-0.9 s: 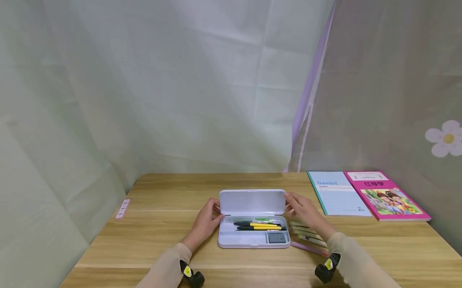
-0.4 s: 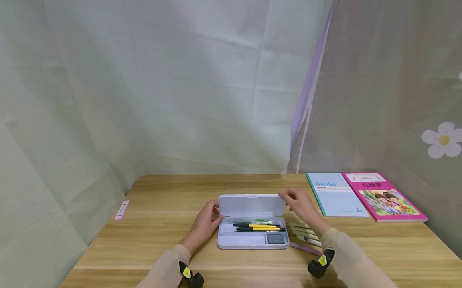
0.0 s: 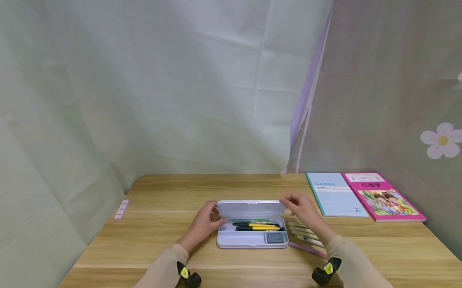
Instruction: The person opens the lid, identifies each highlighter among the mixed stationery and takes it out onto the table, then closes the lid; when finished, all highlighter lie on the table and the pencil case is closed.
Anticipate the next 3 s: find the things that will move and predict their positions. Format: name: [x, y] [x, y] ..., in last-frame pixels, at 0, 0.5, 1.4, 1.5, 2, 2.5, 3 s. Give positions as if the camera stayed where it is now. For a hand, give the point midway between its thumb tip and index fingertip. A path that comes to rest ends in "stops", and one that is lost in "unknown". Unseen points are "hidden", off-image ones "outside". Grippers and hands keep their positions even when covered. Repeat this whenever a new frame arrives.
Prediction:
lavender pencil case lid: [251, 208] [251, 215] [253, 225] [253, 226] [253, 229] [253, 228] hidden
left hand: [217, 215] [221, 217] [225, 226] stops
right hand: [273, 201] [274, 213] [273, 232] [273, 233] [269, 231] [269, 231] unknown

